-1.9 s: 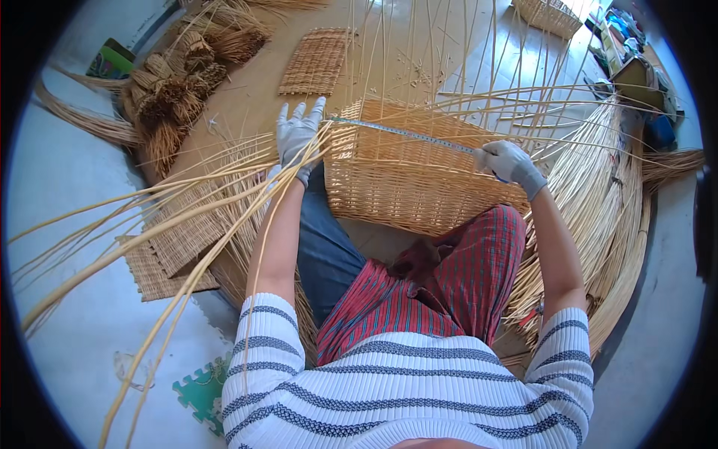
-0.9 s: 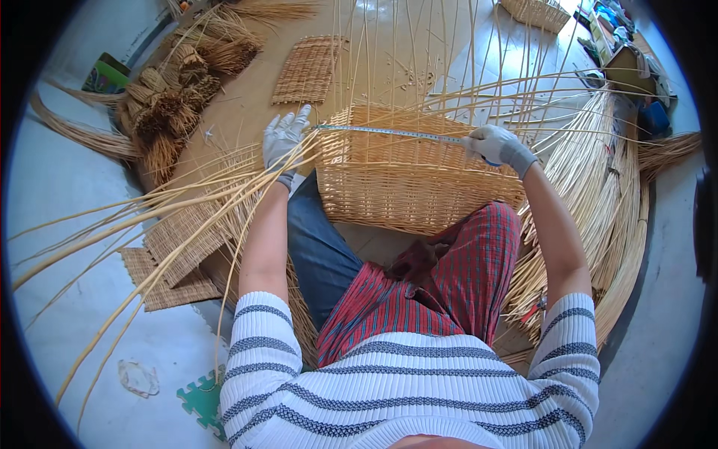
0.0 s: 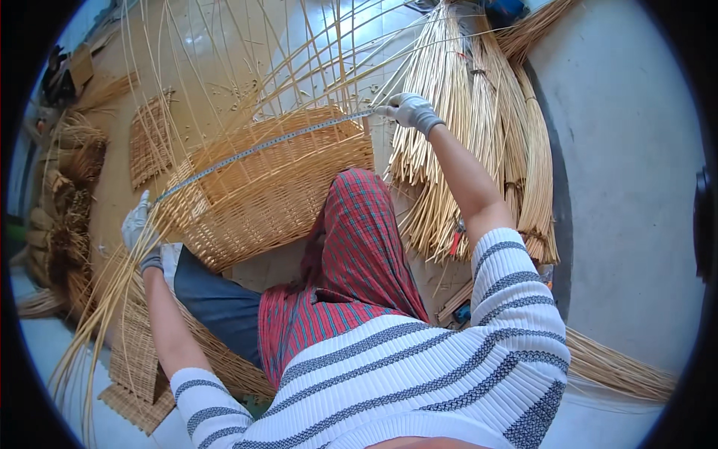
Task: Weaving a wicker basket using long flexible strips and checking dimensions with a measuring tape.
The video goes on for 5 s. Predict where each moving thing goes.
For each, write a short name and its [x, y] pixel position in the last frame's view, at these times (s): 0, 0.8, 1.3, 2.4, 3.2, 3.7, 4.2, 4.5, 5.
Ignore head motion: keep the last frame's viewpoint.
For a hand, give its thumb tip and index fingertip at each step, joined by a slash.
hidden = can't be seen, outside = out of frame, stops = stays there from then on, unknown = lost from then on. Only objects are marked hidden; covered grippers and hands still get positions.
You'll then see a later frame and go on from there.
wicker basket: [269, 189] [262, 195] [271, 188] [258, 199] [275, 212] [272, 213] [268, 210] [278, 202] [276, 207]
tape measure: [387, 110] [466, 157] hidden hidden hidden hidden hidden hidden hidden
left hand: [143, 213]/[144, 193] [143, 190]/[144, 165] [178, 233]/[167, 235] [323, 170]/[319, 125] [201, 245]/[187, 241] [200, 258]/[184, 242] [208, 227]/[201, 222] [222, 215]/[216, 218] [226, 223]/[220, 224]
right hand: [378, 111]/[391, 109] [456, 148]/[458, 153] [407, 132]/[412, 122] [321, 156]/[323, 127] [337, 170]/[351, 155] [263, 153]/[265, 154] [285, 193]/[280, 198] [299, 189]/[287, 203] [181, 128]/[181, 120]

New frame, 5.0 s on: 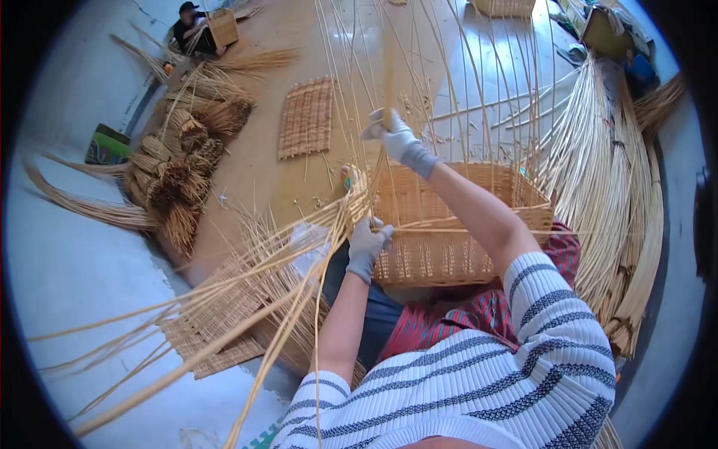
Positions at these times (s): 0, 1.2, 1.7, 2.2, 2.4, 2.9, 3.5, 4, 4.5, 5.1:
wicker basket: [443, 230] [442, 230] [444, 232] [446, 230] [458, 227] [461, 227] [465, 231] [464, 230] [479, 228] [451, 230]
left hand: [390, 228]/[382, 227] [384, 216]/[385, 224] [390, 218]/[386, 225] [380, 203]/[365, 201] [437, 216]/[434, 220] [436, 211]/[429, 206] [474, 200]/[466, 209] [474, 206]/[467, 212] [486, 174]/[477, 163] [521, 202]/[517, 200]
right hand: [374, 124]/[374, 116] [455, 221]/[456, 222] [414, 164]/[423, 137] [475, 199]/[476, 196] [489, 193]/[491, 190] [507, 208]/[510, 202] [492, 175]/[492, 155] [524, 176]/[530, 163] [556, 202]/[556, 199] [556, 215]/[553, 214]

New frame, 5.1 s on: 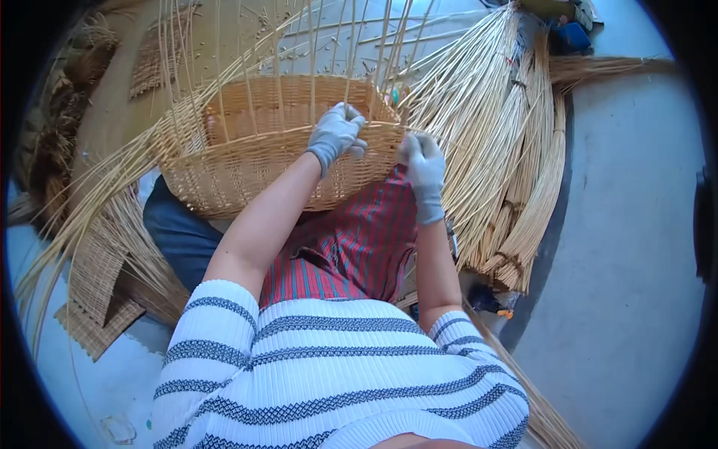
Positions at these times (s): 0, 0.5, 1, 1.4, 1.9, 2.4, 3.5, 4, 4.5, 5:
wicker basket: [278, 152] [273, 152] [269, 152] [269, 152] [281, 150] [263, 152] [265, 146] [259, 152] [263, 152] [274, 147]
left hand: [364, 118]/[360, 115] [144, 181]/[146, 180] [136, 197]/[143, 188] [156, 174]/[147, 171] [181, 165]/[171, 157] [137, 146]/[133, 125] [200, 153]/[185, 142] [196, 148]/[186, 137] [198, 150]/[198, 144] [239, 141]/[237, 146]
right hand: [411, 135]/[408, 134] [338, 127]/[356, 111] [101, 266]/[78, 211] [126, 275]/[122, 256] [139, 282]/[146, 272] [152, 299]/[167, 278] [263, 126]/[261, 121] [179, 81]/[183, 73] [223, 85]/[230, 54] [287, 121]/[289, 117]

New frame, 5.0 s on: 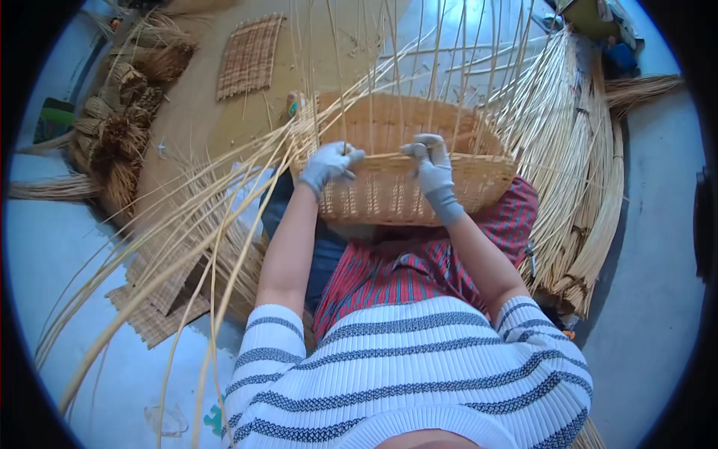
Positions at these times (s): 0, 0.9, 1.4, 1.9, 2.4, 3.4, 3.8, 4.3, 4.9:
wicker basket: [395, 163] [409, 164] [416, 162] [394, 160] [389, 159] [410, 160] [406, 156] [413, 155] [415, 159]
left hand: [364, 153]/[359, 157] [398, 138]/[394, 136] [417, 142]/[406, 136] [457, 152]/[449, 155] [448, 138]/[439, 127] [502, 181]/[510, 147] [506, 170]/[507, 157] [508, 178]/[511, 142] [507, 177]/[510, 146]
right hand: [414, 140]/[414, 137] [465, 152]/[472, 151] [488, 147]/[489, 136] [503, 144]/[510, 142] [520, 168]/[521, 168] [558, 165]/[568, 151] [502, 166]/[503, 145] [529, 145]/[529, 144] [578, 193]/[568, 181]

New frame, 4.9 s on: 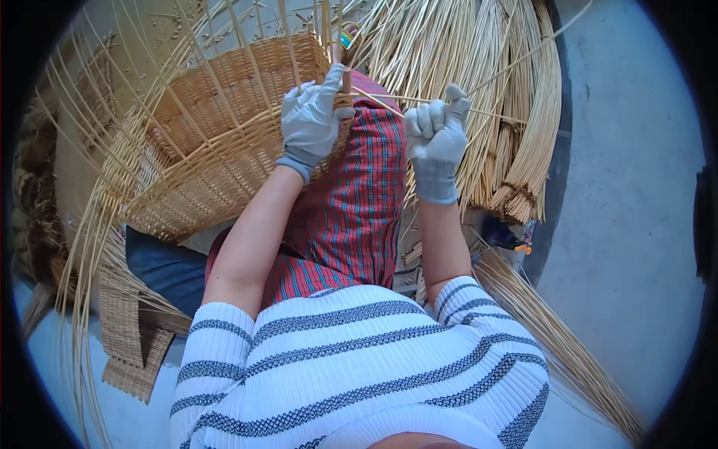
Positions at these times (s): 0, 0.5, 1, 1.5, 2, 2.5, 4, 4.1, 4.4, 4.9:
wicker basket: [230, 137] [211, 157] [197, 151] [183, 180] [214, 154] [222, 146] [213, 152] [199, 170] [173, 185] [197, 166]
left hand: [352, 107]/[339, 65] [324, 104]/[317, 79] [367, 25]/outside [136, 218]/[134, 218] [142, 225]/[135, 214] [152, 221]/[138, 204] [148, 175]/[145, 187] [151, 175]/[147, 187] [159, 171]/[145, 183] [185, 143]/[193, 153]
right hand: [474, 102]/[450, 87] [314, 81]/[305, 60] [334, 69]/[351, 70] [340, 58]/[364, 54] [108, 153]/[160, 126] [100, 147]/[103, 158] [113, 124]/[93, 96] [121, 124]/[104, 93] [194, 148]/[197, 144] [178, 101]/[164, 68]

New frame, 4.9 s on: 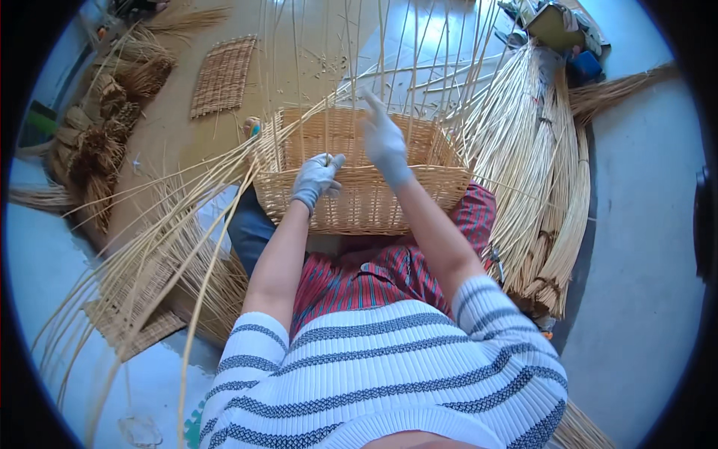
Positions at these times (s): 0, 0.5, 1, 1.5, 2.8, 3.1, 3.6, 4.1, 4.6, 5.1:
wicker basket: [359, 174] [375, 178] [356, 168] [372, 171] [356, 174] [356, 174] [339, 166] [335, 175] [345, 171] [353, 169]
left hand: [343, 156]/[339, 169] [370, 152]/[362, 147] [390, 162]/[382, 164] [433, 158]/[425, 164] [252, 213]/[227, 182] [197, 170]/[188, 157] [275, 176]/[256, 174] [281, 170]/[262, 164] [276, 167]/[273, 167] [319, 163]/[317, 167]
right hand: [367, 123]/[372, 95] [437, 185]/[442, 175] [454, 152]/[459, 143] [460, 118]/[465, 102] [242, 302]/[246, 289] [302, 251]/[318, 247] [357, 161]/[356, 154] [275, 97]/[279, 90] [348, 131]/[357, 115] [363, 132]/[369, 126]

